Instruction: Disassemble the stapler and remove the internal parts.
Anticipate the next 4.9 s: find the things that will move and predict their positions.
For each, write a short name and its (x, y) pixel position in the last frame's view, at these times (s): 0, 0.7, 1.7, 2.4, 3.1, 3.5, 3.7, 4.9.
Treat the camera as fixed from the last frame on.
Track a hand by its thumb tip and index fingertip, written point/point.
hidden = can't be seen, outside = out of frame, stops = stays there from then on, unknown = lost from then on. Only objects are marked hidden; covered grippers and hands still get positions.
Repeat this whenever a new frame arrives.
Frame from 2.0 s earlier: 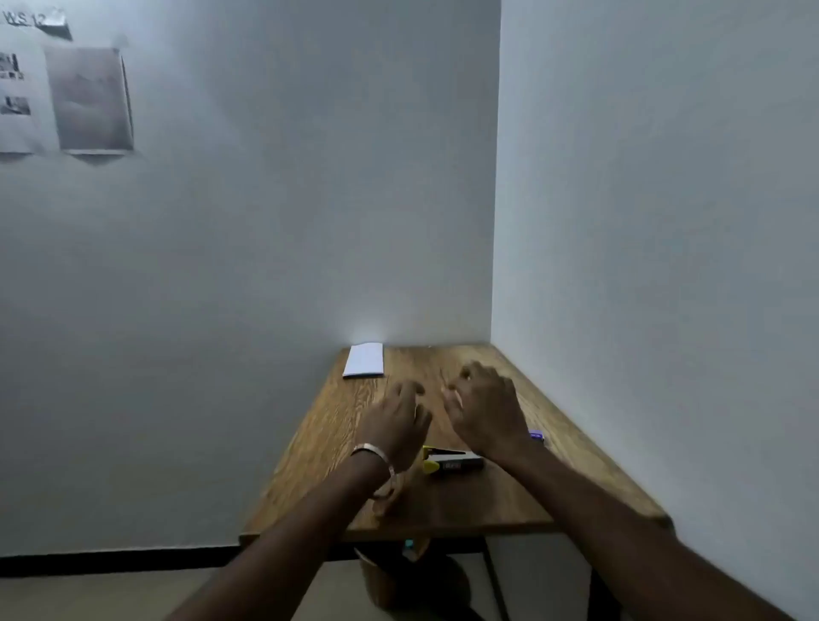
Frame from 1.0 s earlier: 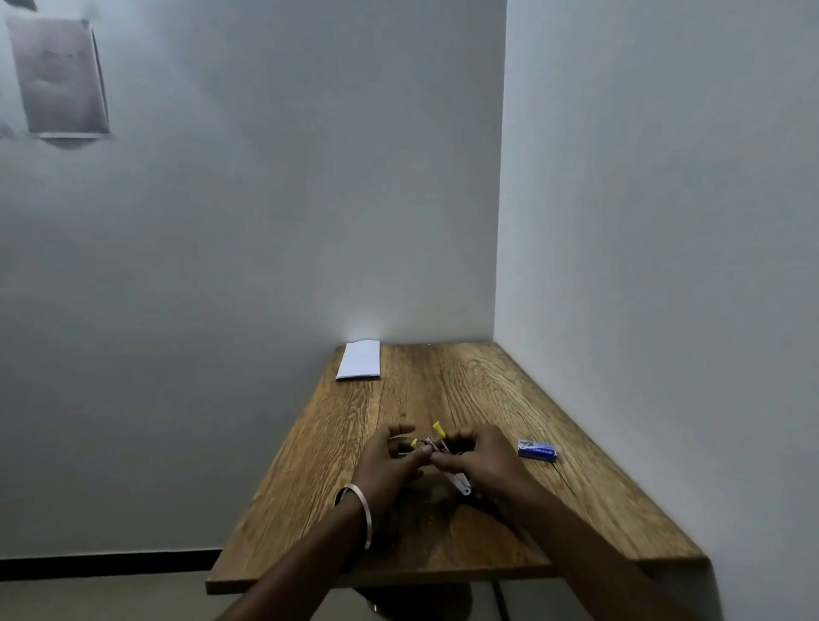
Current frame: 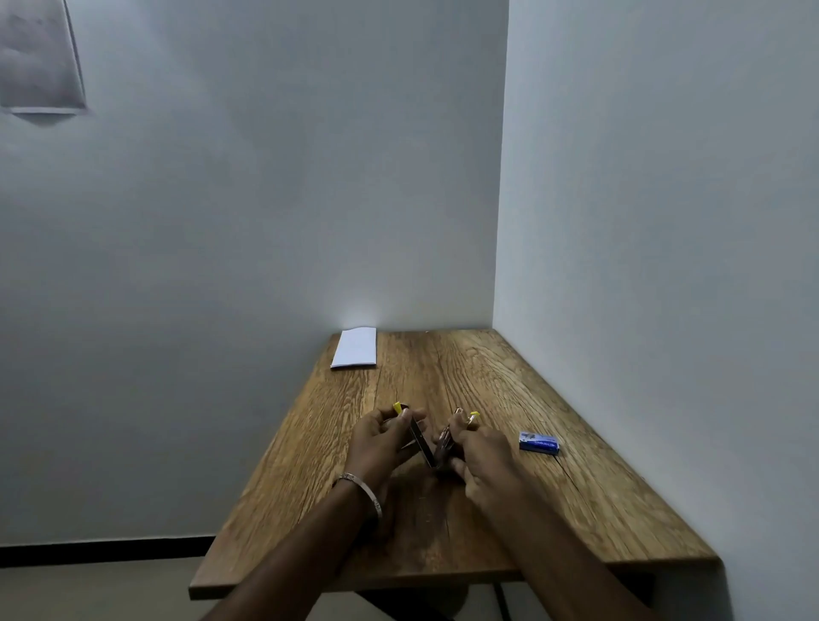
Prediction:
yellow and silver stapler: (433, 451) (419, 451) (441, 452) (436, 454) (416, 458) (426, 456) (422, 456) (417, 454)
left hand: (409, 412)/(416, 411) (383, 450)/(387, 434) (440, 453)/(455, 442) (432, 444)/(428, 434) (409, 436)/(417, 425) (420, 453)/(418, 442) (413, 465)/(413, 447) (414, 461)/(410, 447)
right hand: (450, 418)/(445, 427) (463, 445)/(465, 439) (457, 454)/(452, 425) (453, 454)/(450, 434) (455, 456)/(452, 439) (454, 455)/(451, 433) (456, 453)/(451, 433) (451, 450)/(442, 441)

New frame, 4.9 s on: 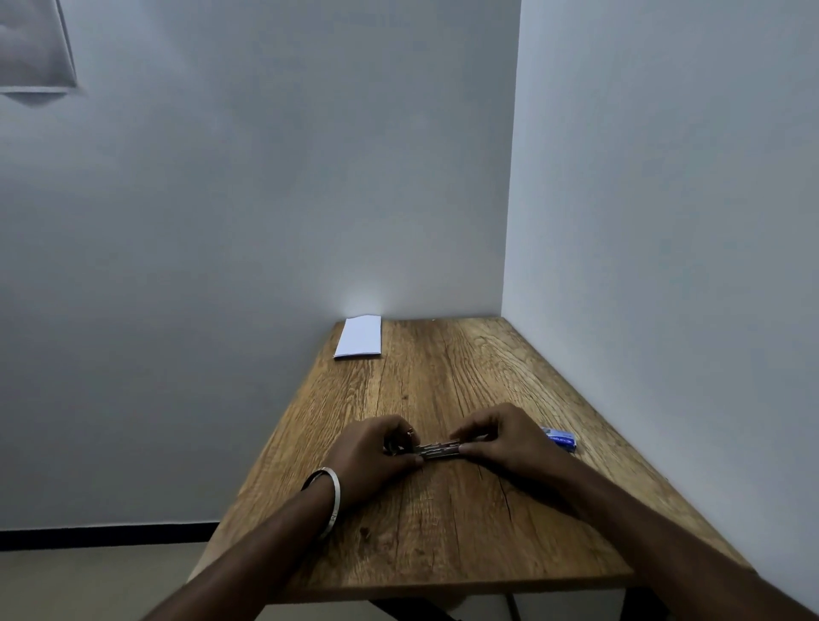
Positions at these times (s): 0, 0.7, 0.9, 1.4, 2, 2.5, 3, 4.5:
yellow and silver stapler: (424, 452) (423, 452) (421, 451) (424, 451) (422, 452) (420, 452) (425, 414) (411, 441)
small metal staple piece: hidden hidden hidden hidden hidden (442, 447) hidden (499, 417)
left hand: (420, 459)/(416, 443) (419, 459)/(415, 444) (418, 459)/(415, 444) (419, 459)/(416, 443) (418, 459)/(415, 444) (418, 459)/(415, 445) (422, 420)/(420, 410) (415, 446)/(411, 434)
right hand: (460, 447)/(450, 438) (460, 446)/(449, 443) (456, 447)/(444, 443) (464, 446)/(460, 440) (462, 448)/(451, 446) (454, 450)/(441, 444) (479, 427)/(469, 430) (504, 411)/(498, 417)

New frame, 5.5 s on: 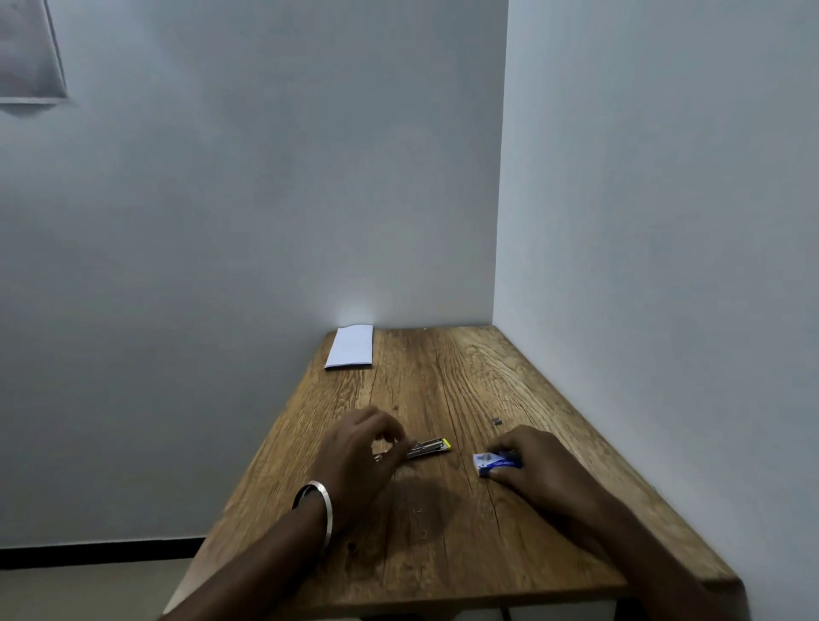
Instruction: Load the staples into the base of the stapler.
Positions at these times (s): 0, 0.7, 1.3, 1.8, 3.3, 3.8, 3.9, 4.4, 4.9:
blue staple box: (498, 462) (452, 479) (455, 482) stops
left hand: (414, 443)/(402, 438) (429, 487)/(426, 451) (440, 489)/(439, 467) (438, 487)/(437, 464) (439, 487)/(438, 463) (439, 487)/(438, 464) (439, 487)/(438, 464) (439, 489)/(437, 465) (441, 482)/(435, 461)
right hand: (485, 467)/(483, 447) (450, 488)/(438, 454) (482, 491)/(465, 451) (488, 475)/(467, 467) (481, 477)/(467, 469) (490, 464)/(470, 466) (487, 462)/(470, 465) (473, 462)/(466, 459) (475, 448)/(464, 442)

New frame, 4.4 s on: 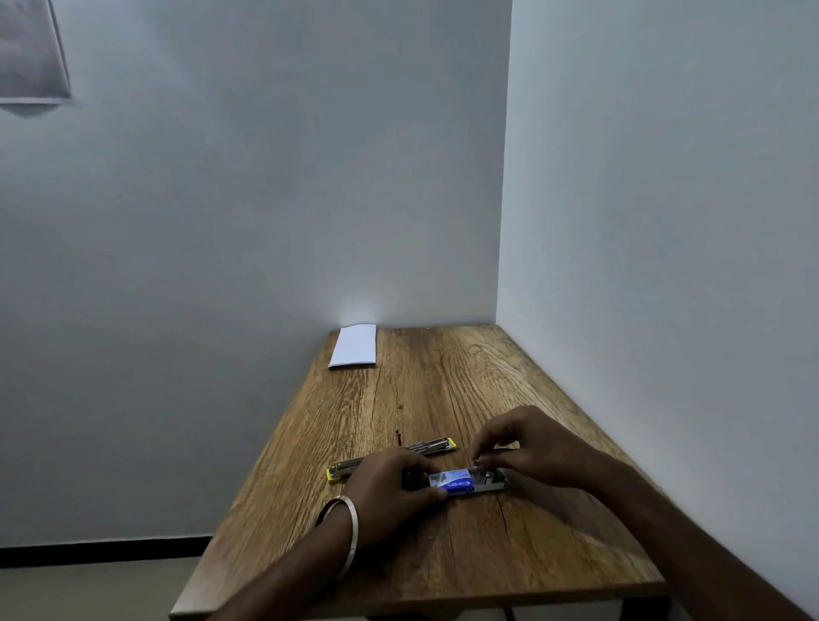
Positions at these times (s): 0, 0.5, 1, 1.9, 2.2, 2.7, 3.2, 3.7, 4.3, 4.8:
short strip of staples: (476, 462) (474, 446) (448, 429) (419, 448) (419, 449) (417, 450) hidden hidden hidden hidden
left hand: (446, 488)/(442, 464) (447, 481)/(440, 460) (389, 444)/(381, 430) (392, 455)/(391, 447) stops
right hand: (479, 461)/(472, 458) (480, 447)/(470, 441) (449, 433)/(441, 418) (425, 444)/(412, 422) (426, 443)/(414, 424) (427, 446)/(414, 439) (443, 444)/(426, 443) (458, 445)/(445, 439) (404, 438)/(392, 425) (427, 441)/(420, 436)

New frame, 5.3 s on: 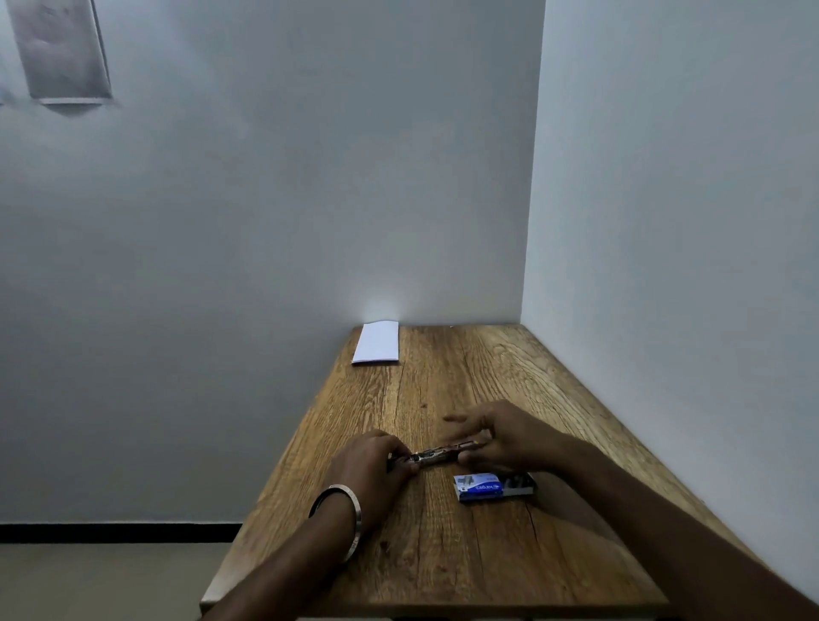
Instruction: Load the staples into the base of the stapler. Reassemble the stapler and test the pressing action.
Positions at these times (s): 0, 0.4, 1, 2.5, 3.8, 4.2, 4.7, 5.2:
yellow and silver stapler: (422, 457) (421, 456) (417, 448) (451, 416) (491, 404) (502, 401) (510, 435) (507, 437)
left hand: (416, 455)/(414, 448) (417, 461)/(409, 447) (400, 432)/(394, 420) (470, 440)/(461, 391) (424, 405)/(412, 392) (425, 407)/(417, 396) (431, 413)/(427, 404) (437, 416)/(427, 398)
right hand: (460, 456)/(440, 433) (474, 450)/(466, 439) (467, 432)/(462, 431) (456, 369)/(435, 400) (511, 357)/(472, 381) (479, 378)/(476, 390) (495, 450)/(489, 423) (486, 426)/(481, 396)

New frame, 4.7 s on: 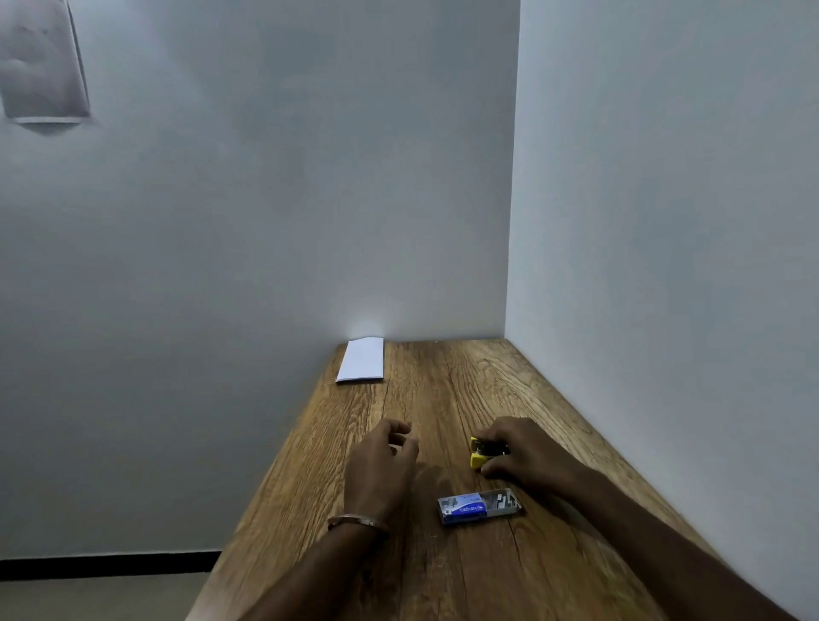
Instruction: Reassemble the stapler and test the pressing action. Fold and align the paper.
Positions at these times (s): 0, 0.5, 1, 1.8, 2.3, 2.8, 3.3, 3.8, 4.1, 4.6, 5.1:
white folded paper: (362, 360) (362, 360) (362, 360) (362, 353) (360, 369) (356, 408) (355, 431) (356, 430) (358, 428) stops
left hand: (414, 433)/(410, 424) (420, 436)/(410, 418) (396, 408)/(382, 383) (373, 379)/(360, 373) (368, 398)/(352, 410) (361, 444)/(352, 454) (347, 475)/(348, 444) (355, 475)/(356, 462) (348, 462)/(354, 461) (339, 452)/(345, 453) (337, 451)/(338, 450)
right hand: (479, 469)/(472, 441) (470, 445)/(464, 414) (416, 406)/(416, 371) (377, 383)/(373, 372) (386, 405)/(381, 406) (391, 453)/(388, 457) (392, 473)/(385, 440) (384, 477)/(380, 457) (386, 470)/(381, 460) (387, 456)/(386, 450) (389, 453)/(391, 444)

